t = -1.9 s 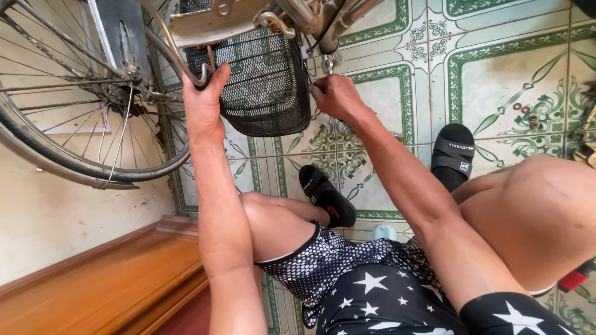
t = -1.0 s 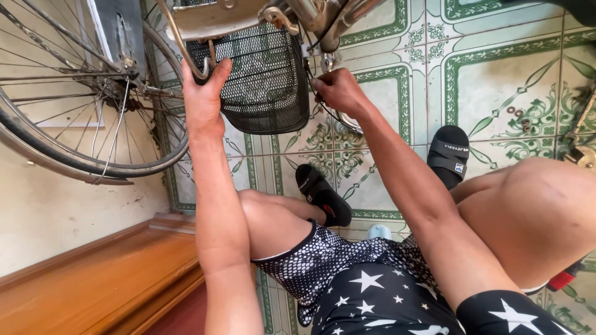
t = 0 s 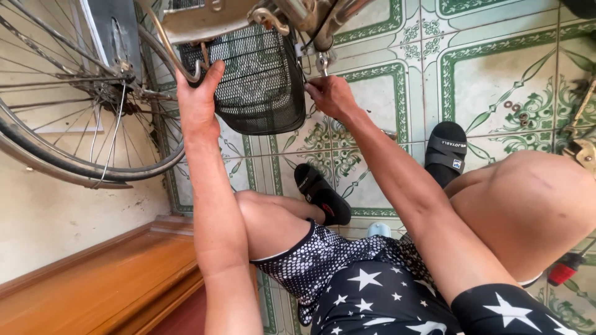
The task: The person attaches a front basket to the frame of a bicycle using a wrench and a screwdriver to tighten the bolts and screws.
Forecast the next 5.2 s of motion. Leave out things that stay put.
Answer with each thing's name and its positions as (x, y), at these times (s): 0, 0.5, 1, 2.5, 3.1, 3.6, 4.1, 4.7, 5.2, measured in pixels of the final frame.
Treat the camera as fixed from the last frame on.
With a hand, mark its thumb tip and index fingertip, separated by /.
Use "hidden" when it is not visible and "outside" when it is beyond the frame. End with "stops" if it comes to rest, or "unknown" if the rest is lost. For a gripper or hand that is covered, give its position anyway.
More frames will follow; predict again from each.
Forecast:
small silver wrench: (324, 71) (325, 68) (321, 62) (321, 71) (325, 62) (326, 72) (323, 72) (331, 63) (338, 65)
left hand: (221, 66)/(198, 46) (223, 66)/(199, 48) (221, 65)/(199, 48) (214, 70)/(189, 49) (220, 67)/(203, 55) (222, 67)/(203, 54) (220, 66)/(198, 48) (228, 64)/(210, 50) (236, 68)/(220, 55)
right hand: (308, 87)/(310, 91) (310, 83)/(311, 88) (304, 79)/(312, 87) (307, 89)/(308, 90) (304, 74)/(306, 85) (308, 83)/(310, 84) (307, 90)/(309, 95) (311, 77)/(313, 84) (324, 81)/(325, 77)

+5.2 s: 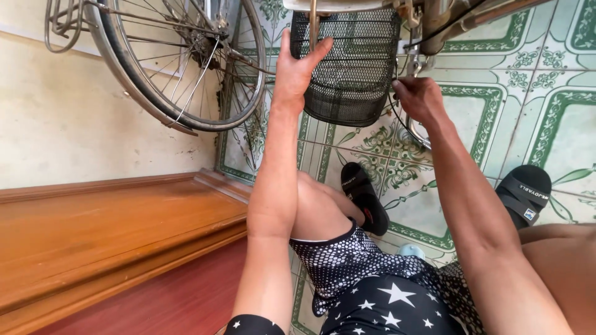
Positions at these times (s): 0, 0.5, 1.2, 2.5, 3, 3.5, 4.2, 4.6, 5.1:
small silver wrench: (415, 72) (404, 74) (413, 72) (402, 75) stops
left hand: (329, 46)/(316, 31) (316, 43)/(301, 27) (325, 48)/(307, 31) (316, 48)/(300, 34) (317, 47)/(301, 33) (317, 45)/(302, 32) (314, 45)/(299, 33) (315, 45)/(298, 29) (312, 46)/(295, 28)
right hand: (397, 85)/(398, 82) (388, 87)/(387, 91) (391, 84)/(391, 90) (381, 86)/(380, 91) (381, 88)/(383, 86) (379, 90)/(385, 79) (380, 97)/(384, 80) stops

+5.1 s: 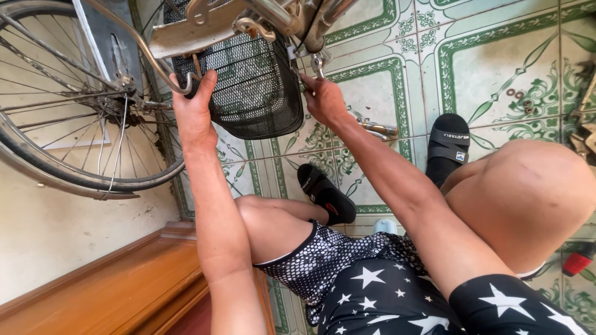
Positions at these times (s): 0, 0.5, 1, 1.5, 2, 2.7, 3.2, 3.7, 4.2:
right hand: (309, 95)/(305, 77) (304, 89)/(304, 83) (302, 87)/(302, 83) (303, 86)/(304, 84) (302, 88)/(303, 79) (311, 92)/(309, 87) (302, 88)/(305, 87) (299, 91)/(305, 92) (297, 89)/(299, 85)

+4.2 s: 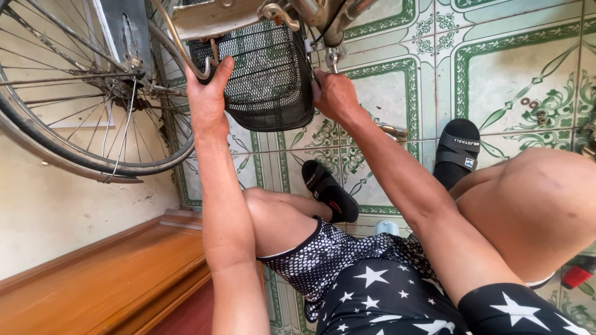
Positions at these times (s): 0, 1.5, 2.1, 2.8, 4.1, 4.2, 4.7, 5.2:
left hand: (229, 62)/(206, 43) (228, 64)/(208, 51) (228, 64)/(209, 53) (225, 64)/(208, 55) (230, 67)/(206, 49) (229, 66)/(211, 55) (227, 68)/(208, 54) (227, 69)/(206, 51)

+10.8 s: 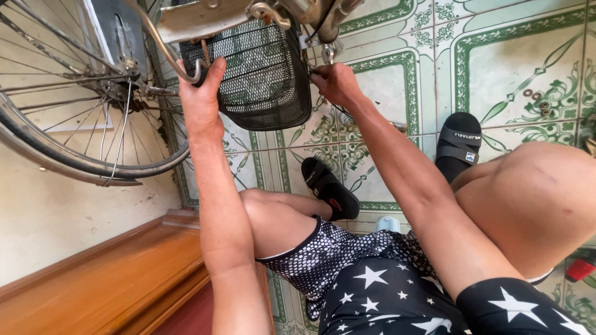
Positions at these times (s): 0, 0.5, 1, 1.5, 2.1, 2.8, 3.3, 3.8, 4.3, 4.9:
left hand: (221, 63)/(206, 57) (225, 66)/(204, 52) (226, 65)/(205, 50) (223, 64)/(207, 57) (218, 65)/(196, 50) (221, 67)/(200, 54) (221, 68)/(199, 54) (222, 67)/(204, 56) (222, 66)/(201, 53) (220, 66)/(196, 49)

